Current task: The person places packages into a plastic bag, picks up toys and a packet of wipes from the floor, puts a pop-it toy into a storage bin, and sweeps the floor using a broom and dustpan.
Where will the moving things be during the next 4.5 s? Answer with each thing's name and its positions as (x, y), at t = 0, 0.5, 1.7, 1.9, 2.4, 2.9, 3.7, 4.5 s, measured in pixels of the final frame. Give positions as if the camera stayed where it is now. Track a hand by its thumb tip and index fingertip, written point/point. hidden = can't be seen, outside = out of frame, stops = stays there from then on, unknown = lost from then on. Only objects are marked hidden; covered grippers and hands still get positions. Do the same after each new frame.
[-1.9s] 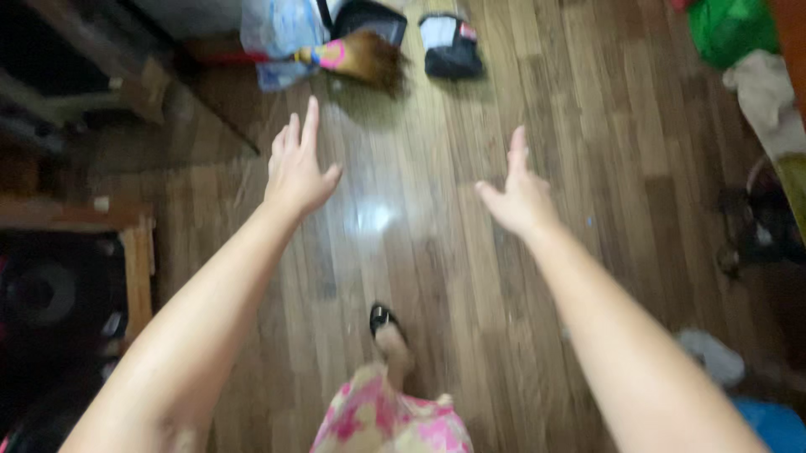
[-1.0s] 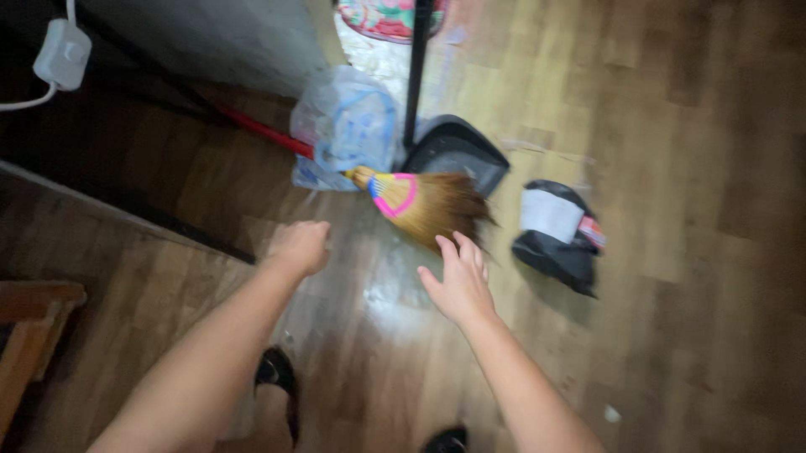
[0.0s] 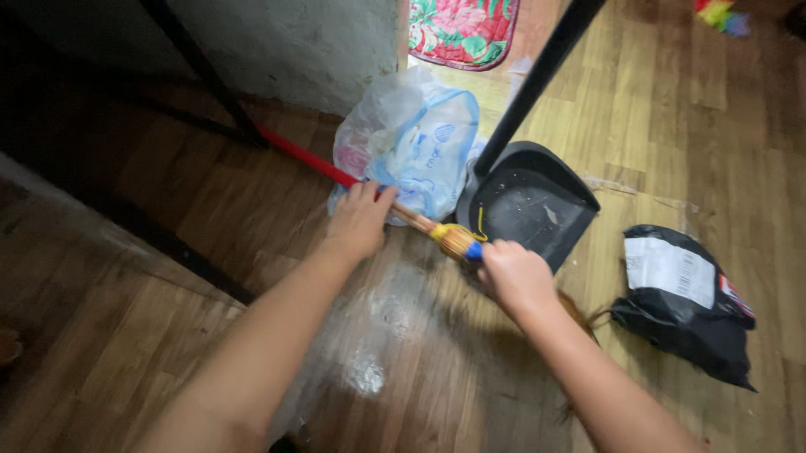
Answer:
straw broom with red handle: (443, 235) (552, 358) (539, 344) stops
black package with white label: (684, 299) (684, 299) (638, 252) (631, 243) (541, 65) (483, 72) (502, 98) (434, 97)
translucent blue and white plastic bag: (408, 142) (408, 142) (408, 142) (408, 142) (419, 92) (416, 112) (425, 113) (447, 68)
left hand: (378, 226)/(393, 189) (409, 298)/(410, 294) (381, 173)/(377, 129) (385, 161)/(383, 151) (388, 194)/(380, 189) (380, 140)/(387, 120) (418, 144)/(409, 144) (386, 72)/(398, 50)
right hand: (485, 273)/(493, 264) (617, 377)/(603, 359) (642, 283)/(654, 272) (641, 278)/(647, 260) (555, 140)/(558, 130) (521, 149)/(525, 144) (535, 169)/(540, 158) (472, 156)/(478, 137)

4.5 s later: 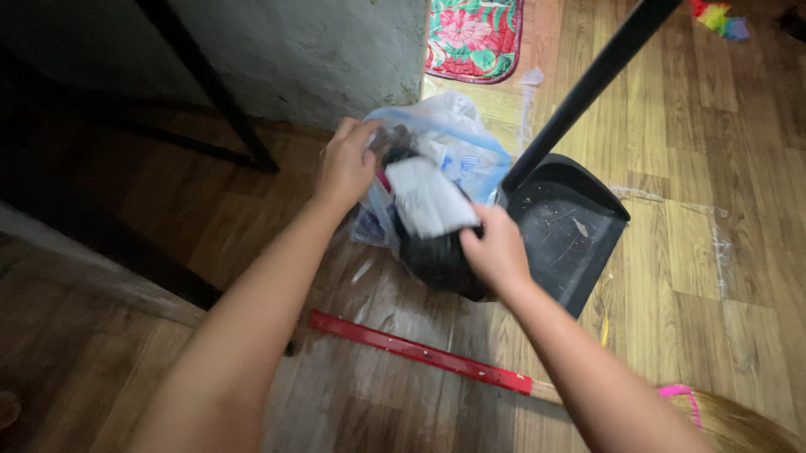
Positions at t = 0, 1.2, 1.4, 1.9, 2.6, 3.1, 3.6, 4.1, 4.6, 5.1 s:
straw broom with red handle: (545, 391) (545, 391) (545, 391) (545, 391) (545, 391) (545, 391) (547, 359) (548, 358) (604, 340) (636, 393)
black package with white label: (435, 214) (375, 142) (386, 122) (419, 125) (445, 130) (441, 240) stops
translucent blue and white plastic bag: (435, 148) (404, 159) (405, 150) (438, 154) (447, 155) (421, 158) (404, 197) stops
left hand: (367, 149)/(377, 127) (368, 170)/(347, 137) (360, 129)/(335, 104) (360, 159)/(340, 135) (358, 101)/(366, 86) (394, 168)/(394, 141) (417, 325)/(429, 313) (406, 357)/(401, 337) (476, 387)/(454, 375) (495, 426)/(475, 409)
right hand: (468, 227)/(470, 206) (430, 218)/(432, 205) (466, 174)/(466, 148) (539, 139)/(556, 101) (533, 155)/(533, 127) (486, 245)/(485, 219) (480, 357)/(478, 334) (512, 363)/(498, 342) (593, 355)/(599, 336) (645, 383)/(636, 381)

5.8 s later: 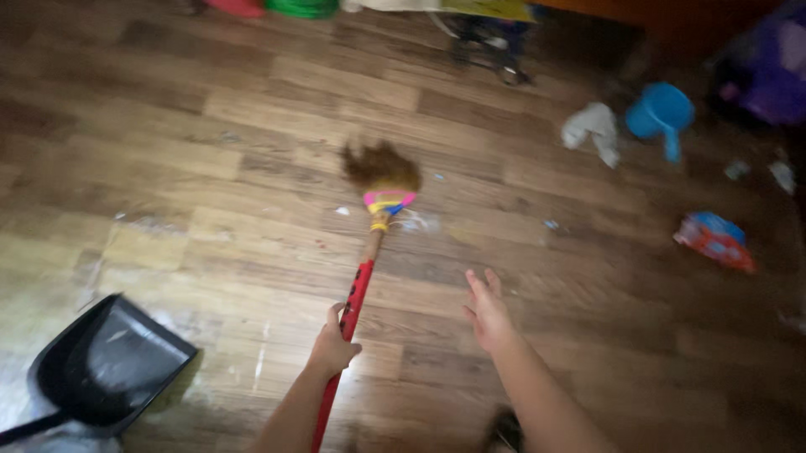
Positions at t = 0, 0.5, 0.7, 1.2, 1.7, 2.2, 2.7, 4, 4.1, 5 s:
straw broom with red handle: (379, 225) (361, 239) (361, 239) (361, 239) (361, 239) hidden hidden hidden hidden hidden
orange and blue Happy packet: (715, 240) (715, 240) (715, 240) (715, 240) (715, 240) (682, 238) (650, 227) (559, 186) stops
left hand: (356, 347)/(341, 307) (496, 334)/(493, 285) (616, 309)/(618, 262) (713, 230)/(712, 194) (704, 209)/(701, 183) (666, 247)/(634, 226) (649, 206)/(635, 201) (645, 167)/(657, 152) (659, 169)/(670, 158) (636, 172)/(638, 160)
right hand: (471, 275)/(486, 273) (652, 337)/(659, 332) (747, 344)/(753, 331) outside (773, 257)/(790, 240) (701, 250)/(705, 242) (657, 231)/(661, 223) (650, 206)/(650, 200) (651, 206)/(653, 198) (686, 196)/(685, 194)

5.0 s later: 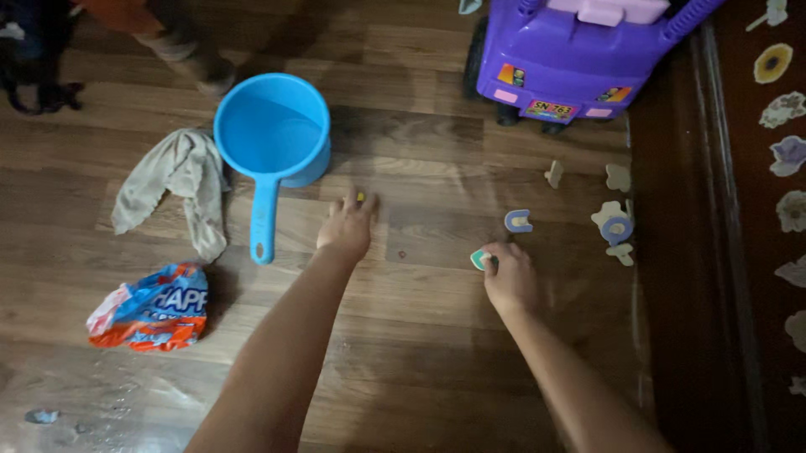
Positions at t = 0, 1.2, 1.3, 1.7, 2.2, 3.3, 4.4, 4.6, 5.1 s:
tiny yellow toy: (360, 196) (423, 243) (422, 245) (427, 242) (435, 239) (412, 237) hidden hidden (362, 270)
green puzzle piece: (481, 259) (413, 249) (413, 252) hidden hidden hidden hidden hidden hidden
purple arch-shaped puzzle piece: (518, 221) (509, 239) (500, 242) (436, 246) (431, 250) hidden hidden (372, 283) (355, 287)
round purple puzzle piece: (616, 229) (616, 229) (616, 229) (616, 229) (610, 219) hidden (401, 263) (394, 253) (411, 303)
rounded wooden puzzle piece: (617, 177) (617, 177) (617, 177) (617, 177) (617, 177) (499, 167) (416, 194) stops
narrow wooden puzzle piece: (554, 174) (554, 174) (554, 174) (554, 174) (554, 174) (485, 180) (403, 210) stops
notched wooden puzzle piece: (607, 214) (607, 214) (607, 214) (607, 214) (607, 214) (494, 195) (428, 215) stops
left hand: (372, 221)/(376, 191) (395, 209)/(425, 217) (401, 211)/(427, 220) (436, 210)/(448, 217) (430, 222)/(439, 220) (411, 222)/(417, 222) (387, 248)/(415, 255) (373, 247)/(384, 244) (352, 249)/(363, 254)
right hand: (487, 258)/(487, 250) (514, 240)/(509, 230) (505, 240)/(500, 230) (446, 241)/(446, 222) (586, 223)/(636, 197) (492, 204)/(485, 165) (400, 274)/(400, 248) (406, 248)/(408, 221) (459, 232)/(460, 222)

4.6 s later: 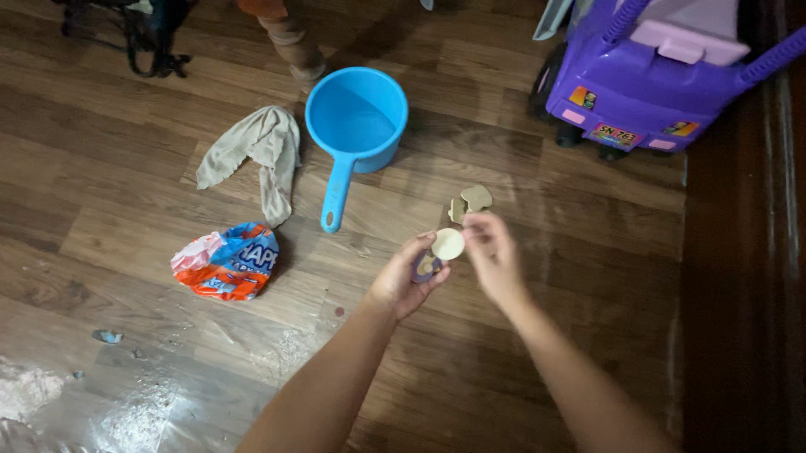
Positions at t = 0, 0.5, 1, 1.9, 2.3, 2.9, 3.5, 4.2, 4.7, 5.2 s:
purple arch-shaped puzzle piece: (426, 267) (408, 269) (411, 277) hidden hidden hidden hidden hidden hidden hidden
round purple puzzle piece: (448, 244) (453, 295) (453, 295) (406, 261) (413, 262) (398, 261) (387, 260) (383, 258) (377, 229) hidden
carrot puzzle piece: hidden (485, 247) (485, 247) (482, 244) (461, 246) (408, 243) (392, 241) (389, 240) (384, 208) (331, 29)
rounded wooden puzzle piece: (476, 198) (476, 198) (476, 198) (476, 198) (476, 198) (476, 198) (476, 198) (475, 185) (452, 220) hidden
left hand: (430, 235)/(440, 235) (409, 235)/(417, 242) (424, 250)/(421, 245) (398, 234)/(411, 233) (401, 232)/(418, 244) (395, 233)/(403, 227) (381, 235)/(391, 227) (377, 233)/(386, 224) (367, 201)/(376, 197) (314, 11)/(320, 3)
right hand: (458, 243)/(463, 218) (505, 240)/(508, 231) (443, 284)/(446, 270) (469, 249)/(482, 226) (466, 255)/(462, 246) (457, 226)/(465, 214) (463, 221)/(473, 215) (474, 204)/(480, 189) (462, 198)/(452, 203) (359, 1)/(326, 2)

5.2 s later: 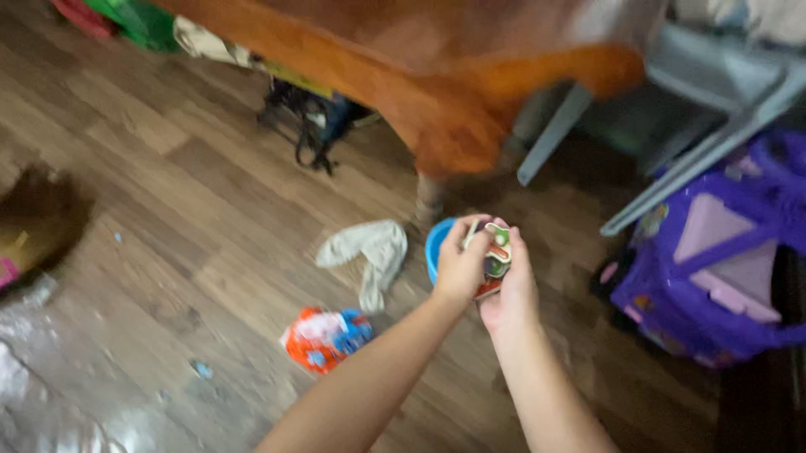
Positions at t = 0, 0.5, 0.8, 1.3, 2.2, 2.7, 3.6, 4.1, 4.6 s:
orange and blue Happy packet: (325, 338) (325, 338) (325, 338) (325, 338) (325, 338) (343, 308) outside outside outside
carrot puzzle piece: (499, 244) (447, 116) (423, 67) outside hidden hidden hidden hidden hidden
left hand: (490, 230)/(490, 220) (431, 95)/(439, 98) (424, 58)/(421, 46) outside (381, 51)/(370, 17) (352, 324)/(357, 311) outside outside outside
right hand: (518, 233)/(493, 221) (465, 113)/(441, 111) (447, 66)/(431, 64) outside (380, 16)/outside (297, 172)/(282, 134) (12, 117)/(35, 111) outside outside

